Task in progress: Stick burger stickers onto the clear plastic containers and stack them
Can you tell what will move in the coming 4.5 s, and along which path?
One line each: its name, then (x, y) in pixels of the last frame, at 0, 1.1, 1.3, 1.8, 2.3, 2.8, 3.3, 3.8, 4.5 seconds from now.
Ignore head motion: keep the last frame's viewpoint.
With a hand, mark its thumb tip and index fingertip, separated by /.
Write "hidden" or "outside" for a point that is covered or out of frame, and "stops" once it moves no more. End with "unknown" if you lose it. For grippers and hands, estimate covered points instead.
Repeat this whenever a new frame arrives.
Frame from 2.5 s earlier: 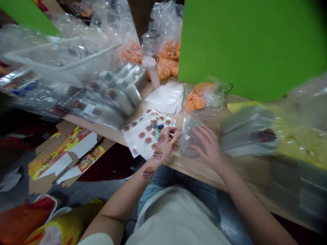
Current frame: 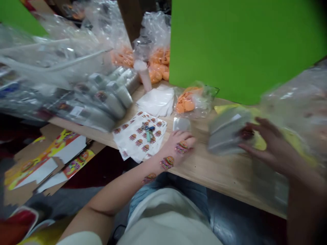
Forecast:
clear plastic clamshell container: (182, 129) (180, 136) (180, 136) (180, 134) (186, 132) (234, 128) (242, 128) stops
clear plastic clamshell container: hidden hidden hidden hidden hidden (181, 134) (181, 134) (181, 134) (176, 140)
burger sticker: (181, 147) (181, 142) (181, 142) (182, 141) (193, 144) (243, 132) (246, 134) stops
burger sticker: (167, 162) (153, 158) (155, 158) (160, 159) (151, 152) (158, 151) (165, 158) (180, 147) (179, 147)
burger sticker: (150, 178) (141, 171) (143, 171) (147, 173) (134, 170) (147, 164) (151, 173) (130, 187) (136, 175)
left hand: (193, 148)/(198, 142) (177, 148)/(177, 131) (177, 143)/(177, 130) (179, 141)/(177, 130) (188, 144)/(187, 143) (180, 152)/(188, 134) (183, 144)/(188, 138) (177, 150)/(172, 138) (173, 156)/(172, 134)
right hand: (241, 140)/(244, 122) (183, 137)/(179, 125) (182, 138)/(179, 126) (187, 139)/(193, 121) (187, 156)/(193, 132) (245, 140)/(247, 123) (165, 156)/(161, 154) (180, 145)/(180, 134) (176, 142)/(179, 132)

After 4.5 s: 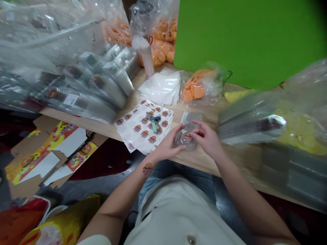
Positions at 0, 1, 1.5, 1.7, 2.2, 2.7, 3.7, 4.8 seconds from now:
clear plastic clamshell container: (188, 131) (190, 126) (258, 117) (260, 116) (266, 114) stops
clear plastic clamshell container: hidden hidden (194, 129) (194, 129) (192, 129) (191, 129) (190, 128) (188, 125)
burger sticker: (188, 137) (193, 133) (266, 121) (267, 121) (272, 121) stops
burger sticker: (148, 169) (133, 171) (157, 156) (167, 148) (166, 157) (199, 134) (189, 133) (188, 131)
left hand: (187, 148)/(184, 125) (179, 129)/(180, 124) (213, 132)/(212, 120) (212, 123)/(211, 116) (201, 118)/(204, 114) (188, 151)/(186, 124) (188, 140)/(187, 121) (177, 128)/(173, 119)
right hand: (190, 133)/(191, 122) (190, 144)/(201, 120) (282, 129)/(283, 110) unknown

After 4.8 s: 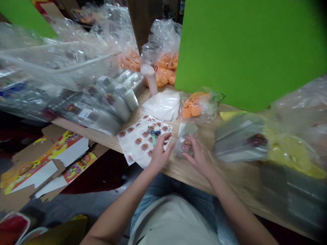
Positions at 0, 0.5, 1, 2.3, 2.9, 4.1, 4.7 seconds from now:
clear plastic clamshell container: (186, 140) (200, 141) (203, 140) (253, 135) stops
stack of clear plastic containers: (289, 180) (289, 180) (289, 180) (289, 180) (289, 180) (206, 165) (178, 154)
burger sticker: (186, 146) (205, 155) (201, 155) (258, 139) stops
left hand: (175, 142)/(172, 133) (207, 161)/(198, 160) (205, 140)/(205, 152) (184, 134)/(179, 132) (194, 142)/(191, 136) (224, 214)/(218, 174) (172, 147)/(161, 127)
right hand: (185, 153)/(190, 135) (200, 169)/(209, 148) (199, 175)/(216, 145) (202, 154)/(205, 139) (283, 198)/(291, 188) (226, 201)/(266, 183) (194, 165)/(192, 142)

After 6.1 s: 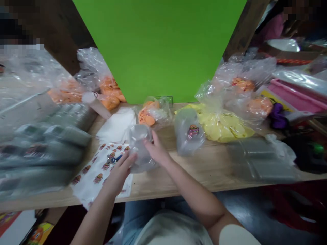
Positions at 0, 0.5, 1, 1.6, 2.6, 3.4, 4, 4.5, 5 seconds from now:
stack of clear plastic containers: (142, 146) (147, 148) (150, 153) stops
sheet of burger stickers: (100, 177) (100, 177) (100, 177) (94, 189) (93, 191) (95, 192) (96, 194) (88, 199) (100, 190)
burger sticker: hidden hidden hidden hidden hidden (110, 201) (111, 182) outside outside
left hand: (135, 157)/(134, 152) (138, 150)/(140, 145) (110, 185)/(110, 178) (101, 214)/(105, 216) (101, 210)/(112, 203) (103, 210)/(114, 205) (105, 209)/(114, 206) (102, 214)/(112, 204) (100, 203)/(108, 196)
right hand: (142, 142)/(147, 131) (155, 143)/(153, 138) (157, 203)/(148, 192) (112, 186)/(112, 177) (111, 206)/(111, 203) (112, 205)/(113, 206) (109, 196)/(109, 191) (105, 207)/(101, 202) (105, 197)/(106, 198)

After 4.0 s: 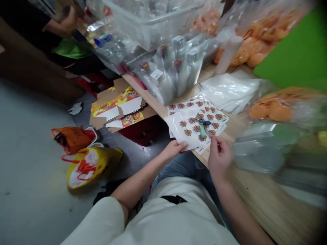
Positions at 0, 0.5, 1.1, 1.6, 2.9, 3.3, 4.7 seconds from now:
sheet of burger stickers: (189, 129) (187, 128) (192, 129) (189, 129) (188, 129) (191, 130) (187, 156)
bunch of keys with green tag: (202, 125) (202, 125) (202, 125) (202, 125) hidden (202, 124) (201, 108)
burger sticker: (212, 134) (163, 162) (164, 152) (164, 153) (166, 148) (162, 148) (151, 152)
burger sticker: hidden hidden hidden (169, 144) (172, 141) (167, 142) (156, 147)
left hand: (189, 144)/(190, 147) (190, 146)/(191, 145) (189, 137)/(189, 136) (188, 136)/(188, 132) (186, 131)/(186, 129) (185, 132)/(184, 128) (179, 148)/(179, 147)
right hand: (206, 142)/(201, 137) (196, 145)/(192, 138) (191, 136)/(188, 137) (174, 150)/(169, 142) (188, 123)/(183, 118) (196, 128)/(202, 117) (201, 117)/(200, 112)

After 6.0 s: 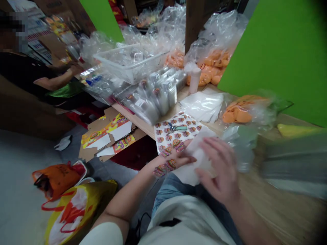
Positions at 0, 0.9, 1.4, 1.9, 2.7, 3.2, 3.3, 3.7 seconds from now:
sheet of burger stickers: (195, 160) (189, 153) (184, 152) (177, 160) (177, 160) (194, 169) (195, 169) (196, 173)
burger sticker: (160, 171) (152, 161) (164, 163) (144, 152) (125, 135) (150, 155) (150, 156) hidden
burger sticker: (170, 165) (162, 154) (173, 154) (155, 146) (138, 133) (161, 150) (162, 151) hidden
left hand: (198, 160)/(198, 142) (193, 151)/(186, 117) (198, 146)/(191, 114) (186, 147)/(189, 117) (163, 154)/(180, 116) (189, 148)/(187, 114) (191, 149)/(190, 114) unknown
right hand: (195, 162)/(199, 139) (197, 156)/(196, 146) unknown

